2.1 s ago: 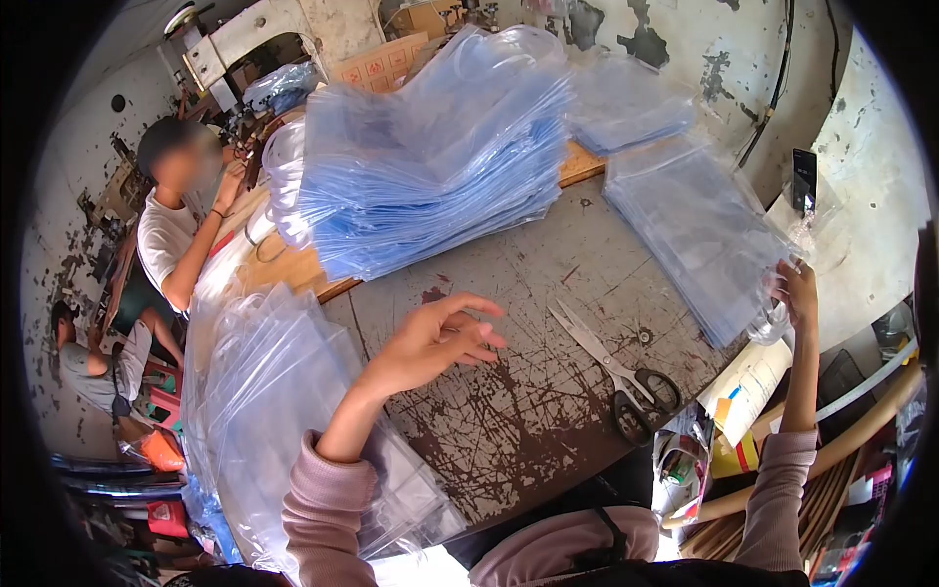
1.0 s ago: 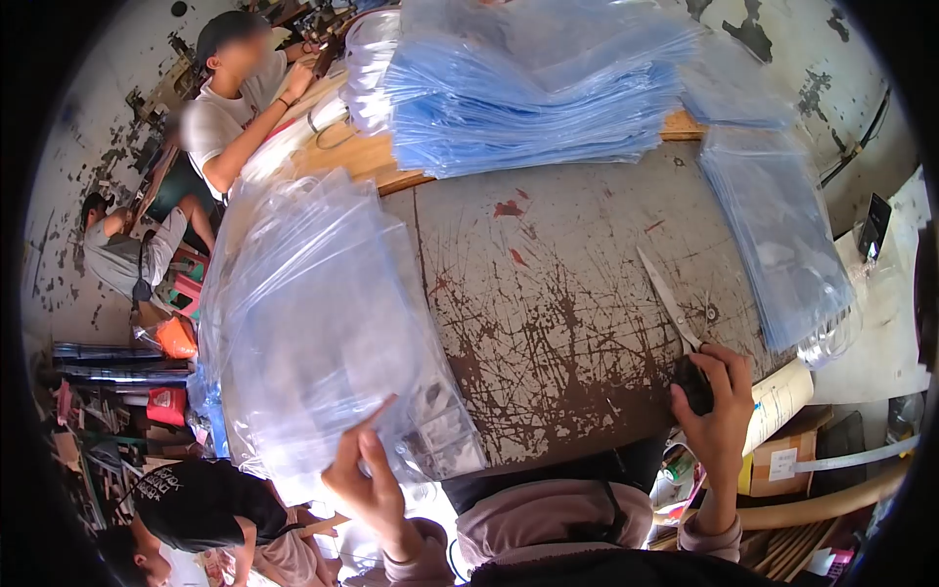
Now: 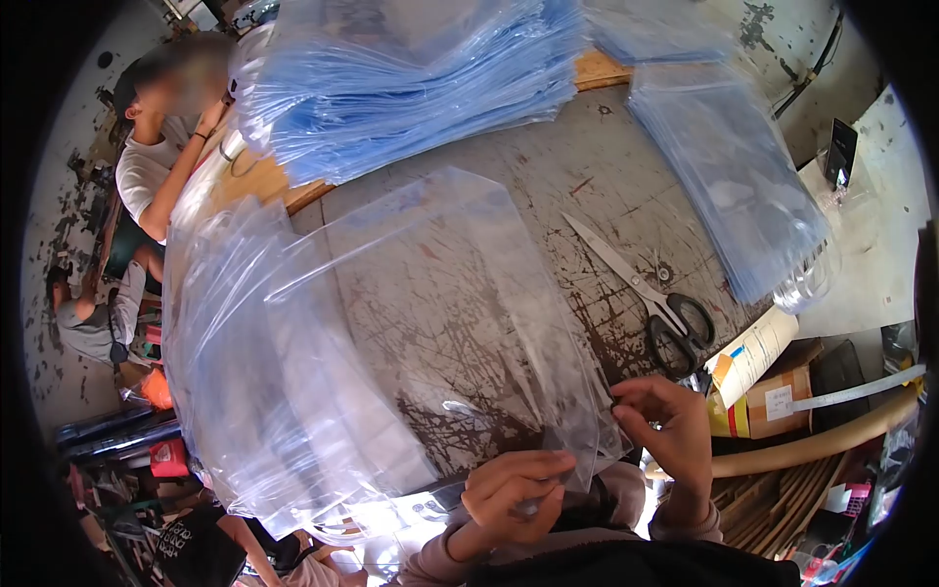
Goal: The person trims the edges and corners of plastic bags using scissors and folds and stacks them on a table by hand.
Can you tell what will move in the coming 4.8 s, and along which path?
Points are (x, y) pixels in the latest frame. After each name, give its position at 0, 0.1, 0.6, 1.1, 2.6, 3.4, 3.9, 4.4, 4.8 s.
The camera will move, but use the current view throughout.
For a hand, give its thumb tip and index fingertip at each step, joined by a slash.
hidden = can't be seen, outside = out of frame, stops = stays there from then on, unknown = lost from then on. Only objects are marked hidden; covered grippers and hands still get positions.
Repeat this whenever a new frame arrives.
clear plastic bag: (440, 330) (442, 330) (543, 297) (535, 310) (903, 281) (729, 175) stops
clear plastic bag: hidden hidden (273, 381) (273, 381) (273, 381) (279, 383) (424, 336) (431, 318) (422, 320)
left hand: (561, 481)/(547, 486) (563, 482)/(550, 486) (530, 480)/(513, 453) (458, 450)/(403, 419) (391, 435)/(348, 402) (326, 459)/(334, 433) (537, 445)/(556, 426) (522, 455)/(516, 440) (523, 454)/(522, 435)
right hand: (616, 414)/(616, 390) (611, 413)/(616, 390) (712, 355)/(711, 346) (556, 442)/(563, 398) unknown

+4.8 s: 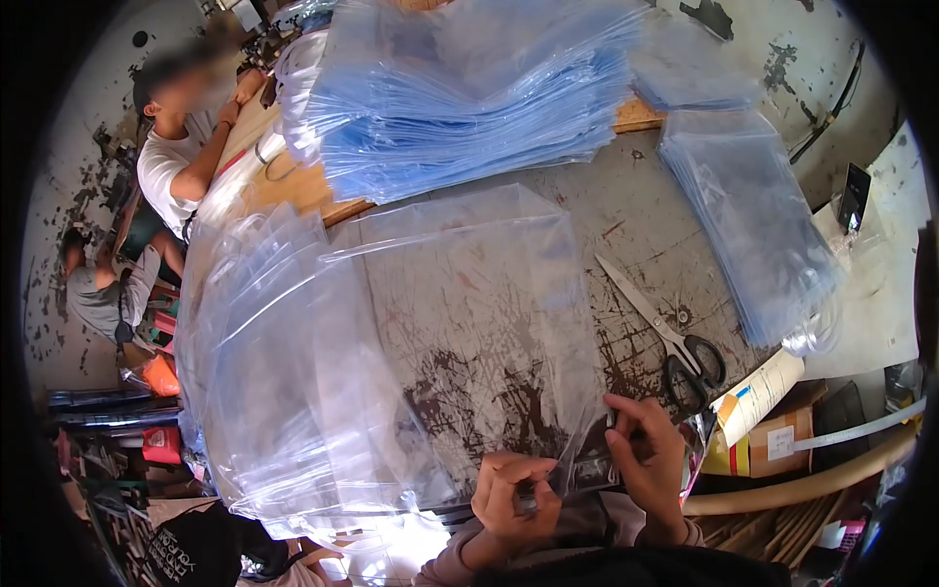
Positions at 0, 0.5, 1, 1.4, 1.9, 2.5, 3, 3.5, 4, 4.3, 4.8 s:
clear plastic bag: (458, 345) (470, 346) (542, 334) (545, 326) (537, 330) (538, 333) (550, 340) (578, 324) (594, 312) (838, 259) (885, 204)
left hand: (542, 477)/(543, 460) (578, 523)/(586, 488) (464, 467)/(421, 433) (459, 448)/(403, 409) (441, 455)/(401, 428) (443, 462)/(395, 424) (573, 533)/(500, 429) (617, 528)/(604, 437) outside/(516, 531) (446, 493)/(397, 450) (462, 498)/(420, 456)
right hand: (608, 436)/(608, 400) (618, 432)/(626, 401) (679, 415)/(700, 390) (560, 429)/(559, 414) (560, 429)/(559, 416) (498, 494)/(513, 430) (532, 536)/(551, 407) (613, 480)/(590, 387) (566, 480)/(566, 414) (901, 416)/(906, 375) unknown

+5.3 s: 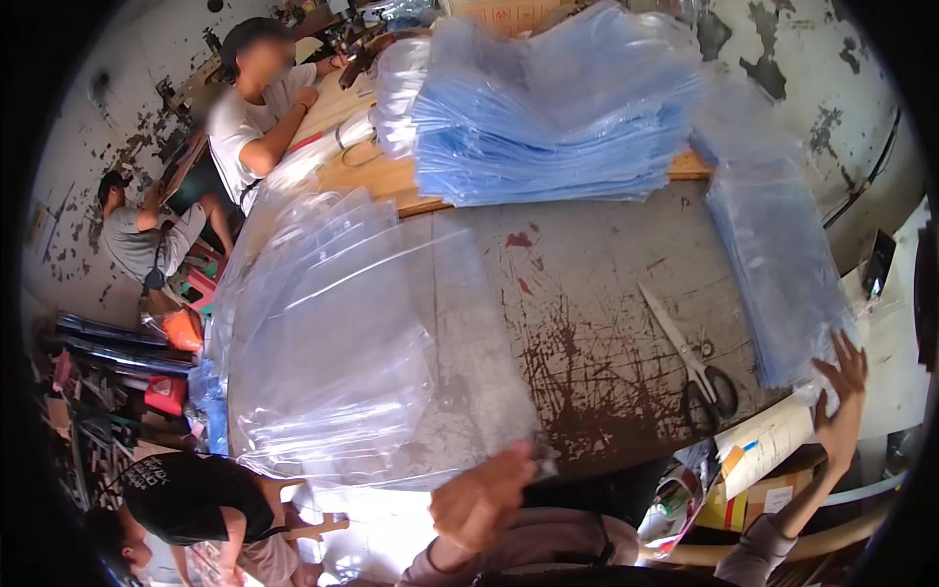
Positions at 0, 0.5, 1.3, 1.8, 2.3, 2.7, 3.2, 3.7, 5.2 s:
black-handled scissors: (691, 364) (691, 364) (691, 364) (691, 364) (691, 364) (691, 364) (691, 364) (691, 361) (766, 458)
clear plastic bag: (399, 360) (551, 349) (538, 344) (571, 359) (580, 361) (579, 358) (589, 358) (576, 355) (603, 381)
left hand: (509, 468)/(519, 458) (585, 461)/(584, 451) (615, 523)/(625, 483) (479, 460)/(445, 433) (547, 478)/(546, 445) (554, 480)/(552, 444) (555, 486)/(553, 445) (555, 497)/(550, 451) (569, 527)/(583, 482)
right hand: (826, 390)/(825, 359) (642, 442)/(668, 397) (644, 427)/(646, 413) (700, 420)/(708, 409) (693, 416)/(701, 410) (689, 416)/(703, 412) (730, 408)/(740, 374) (716, 409)/(715, 385) (765, 494)/(787, 447)

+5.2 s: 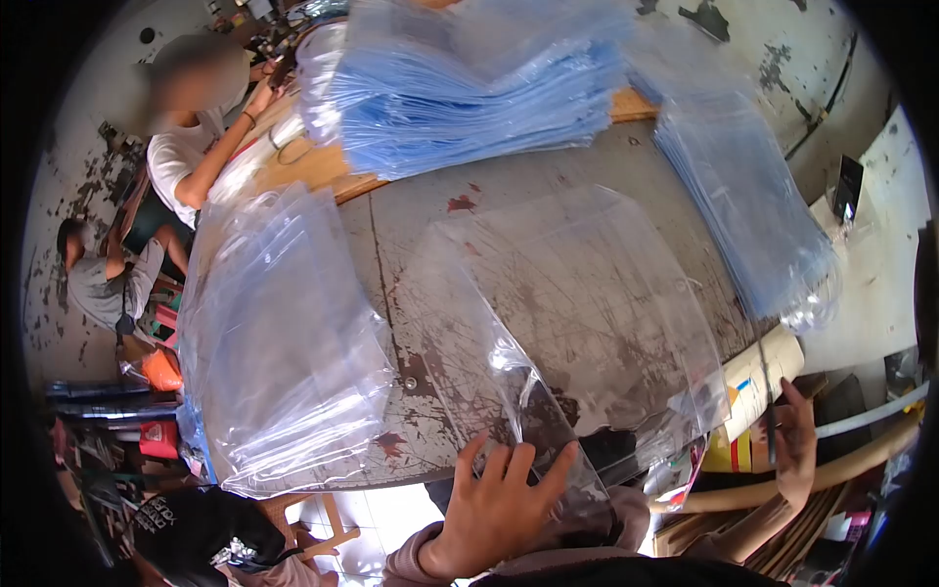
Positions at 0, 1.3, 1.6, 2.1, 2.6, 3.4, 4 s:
black-handled scissors: (767, 393) (594, 469) (595, 468) (591, 463) (592, 457) (586, 446) (585, 439)
clear plastic bag: (572, 335) (563, 319) stops
left hand: (567, 500)/(572, 449) (566, 433)/(539, 370) unknown
right hand: (773, 431)/(787, 379) (578, 516)/(581, 478) (576, 519)/(584, 476) (578, 514)/(586, 477) (580, 515)/(586, 475) (575, 512)/(577, 464) (578, 503)/(575, 458)

